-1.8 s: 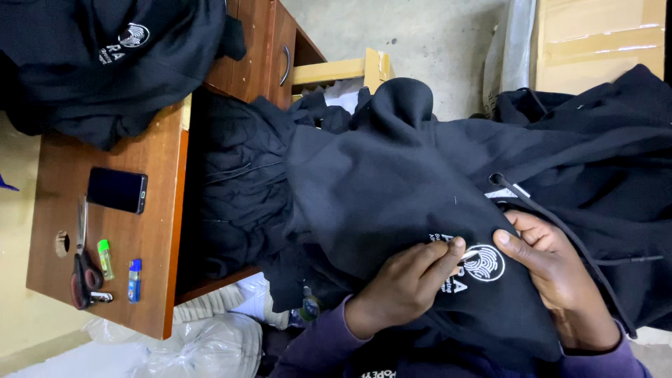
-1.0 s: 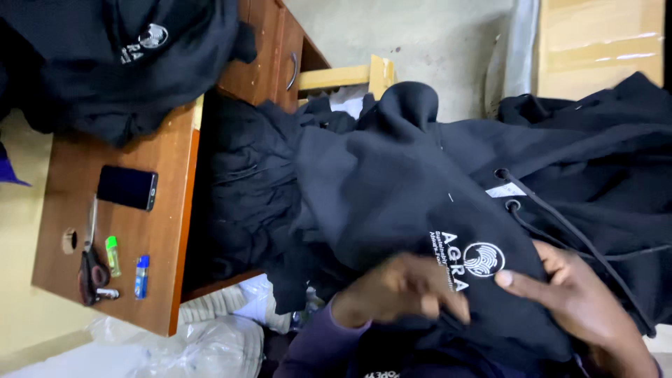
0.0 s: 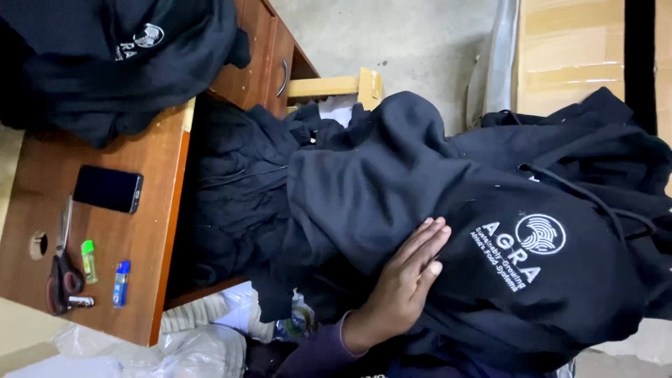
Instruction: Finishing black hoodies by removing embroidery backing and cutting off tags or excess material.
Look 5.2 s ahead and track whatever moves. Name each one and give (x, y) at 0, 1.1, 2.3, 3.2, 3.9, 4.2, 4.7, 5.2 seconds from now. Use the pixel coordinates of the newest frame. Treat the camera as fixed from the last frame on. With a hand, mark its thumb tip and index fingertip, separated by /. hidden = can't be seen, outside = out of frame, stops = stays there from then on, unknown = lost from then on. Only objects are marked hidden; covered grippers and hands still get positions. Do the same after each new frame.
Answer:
black hoodie with white AGRA logo: (478, 205) (464, 200) (470, 206) stops
small pink-handled thread snips: hidden (447, 262) (467, 281) (473, 290) (473, 282) (469, 285) (462, 283) (458, 280)
left hand: (439, 265)/(453, 233) (464, 273)/(474, 273) (461, 288)/(465, 272) (473, 298)/(471, 273) (468, 289)/(471, 273) (464, 288)/(470, 272) (461, 290)/(458, 266) (453, 287)/(458, 270)

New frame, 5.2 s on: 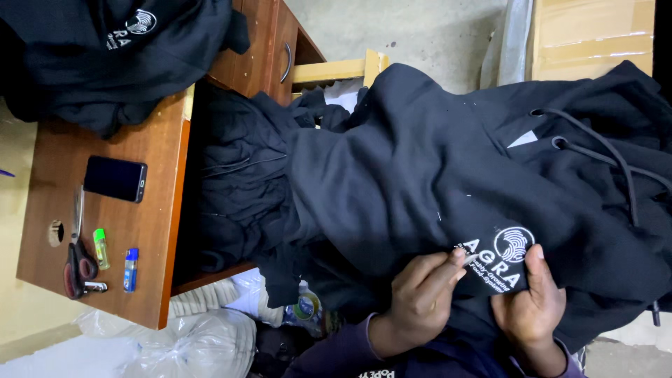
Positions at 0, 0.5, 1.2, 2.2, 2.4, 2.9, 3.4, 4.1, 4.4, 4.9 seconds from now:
small pink-handled thread snips: (460, 262) (461, 257) (449, 258) (451, 254) (451, 251) (457, 248) (451, 248) stops
left hand: (455, 269)/(459, 252) (456, 265)/(459, 249) (467, 266)/(456, 248) (462, 259)/(443, 254) (458, 256)/(447, 247) (463, 255)/(439, 252) (457, 253)/(448, 244) (461, 251)/(440, 252) (459, 254)/(445, 248) (460, 258)/(453, 244)
right hand: (527, 261)/(524, 250) (531, 259)/(526, 249) (542, 260)/(530, 255) (538, 255)/(511, 238) (539, 254)/(517, 242) (543, 261)/(529, 255) (543, 257)/(529, 252) (539, 257)/(517, 244) (540, 257)/(524, 247) (535, 257)/(514, 241)

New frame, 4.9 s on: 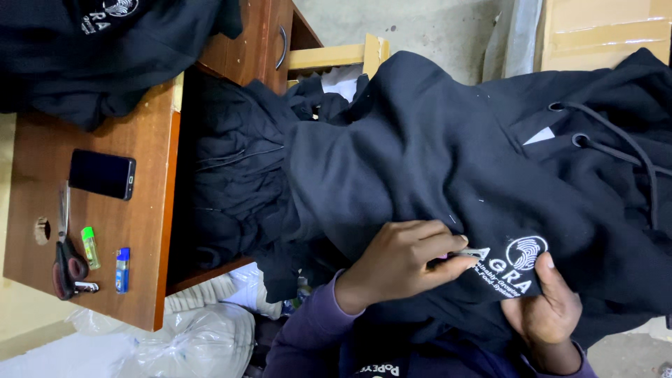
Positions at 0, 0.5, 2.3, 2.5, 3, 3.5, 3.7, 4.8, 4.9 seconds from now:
black hoodie with white AGRA logo: (490, 197) (490, 195) (483, 186) (481, 182) (488, 177) stops
small pink-handled thread snips: (462, 253) (466, 254) hidden (385, 235) (482, 277) (495, 288) stops
right hand: (546, 255)/(523, 238) (548, 255)/(530, 242) (512, 266)/(543, 238) (500, 267)/(537, 242) (529, 254)/(529, 235) (544, 241)/(545, 219) (546, 243)/(549, 216) (539, 246)/(546, 221) (535, 258)/(541, 241)

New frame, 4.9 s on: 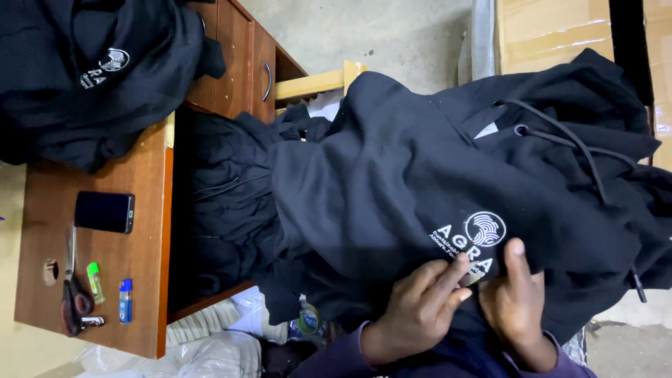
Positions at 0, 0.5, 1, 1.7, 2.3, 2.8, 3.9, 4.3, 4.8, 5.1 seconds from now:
small pink-handled thread snips: (466, 278) (447, 267) (448, 269) (450, 265) (451, 260) (450, 258) (450, 262) (451, 261) (450, 262) (472, 277)
left hand: (466, 291)/(465, 261) (453, 272)/(474, 263) (467, 279)/(474, 262) (466, 275)/(476, 261) (462, 273)/(477, 259) (464, 272)/(477, 260) (465, 272)/(476, 263) (466, 274)/(477, 262) (468, 277)/(473, 262) (474, 284)/(483, 267)
right hand: (506, 249)/(512, 233) (505, 255)/(525, 306) (502, 255)/(520, 301) (503, 255)/(527, 303) (503, 254)/(503, 291) (501, 254)/(504, 296) (499, 257)/(528, 301) (500, 258)/(527, 301) (499, 258)/(521, 297) (499, 257)/(519, 295)

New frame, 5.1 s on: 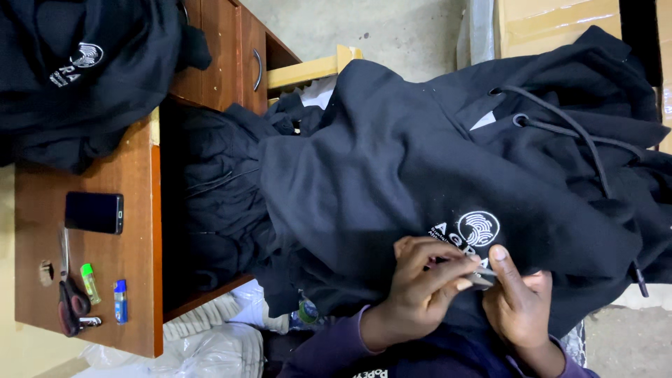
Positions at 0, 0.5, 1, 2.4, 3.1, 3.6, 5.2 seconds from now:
black hoodie with white AGRA logo: (449, 178) (448, 179) (449, 179) (449, 179) (448, 177) (449, 175) (441, 164)
small pink-handled thread snips: (465, 273) (443, 260) (440, 267) (445, 260) (447, 258) (445, 255) (414, 303)
left hand: (467, 281)/(476, 263) (459, 272)/(465, 254) (461, 274)/(469, 257) (460, 270)/(469, 255) (465, 259)/(468, 251) (461, 261)/(460, 247) (431, 286)/(451, 267)
right hand: (495, 249)/(515, 288) (496, 250)/(513, 285) (493, 250)/(523, 291) (493, 251)/(515, 289) (491, 252)/(515, 290) (498, 245)/(520, 288) (485, 231)/(471, 218)

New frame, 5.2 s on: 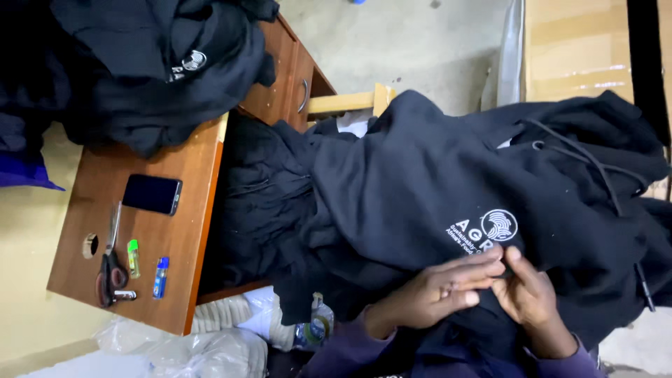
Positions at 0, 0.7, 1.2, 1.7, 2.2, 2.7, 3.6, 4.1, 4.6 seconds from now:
small pink-handled thread snips: (452, 287) (448, 254) (448, 252) (446, 254) (450, 254) (460, 264) stops
left hand: (468, 272)/(486, 258) (454, 267)/(443, 233) (453, 265)/(443, 233) (451, 264)/(442, 238) (453, 263)/(447, 236) (462, 277)/(454, 246) stops
right hand: (506, 254)/(493, 241) (509, 245)/(495, 231) (496, 267)/(507, 250) (494, 270)/(507, 253) (508, 250)/(495, 234) (496, 263)/(504, 239) (495, 258)/(502, 239) (494, 251)/(515, 228) (493, 255)/(511, 233)

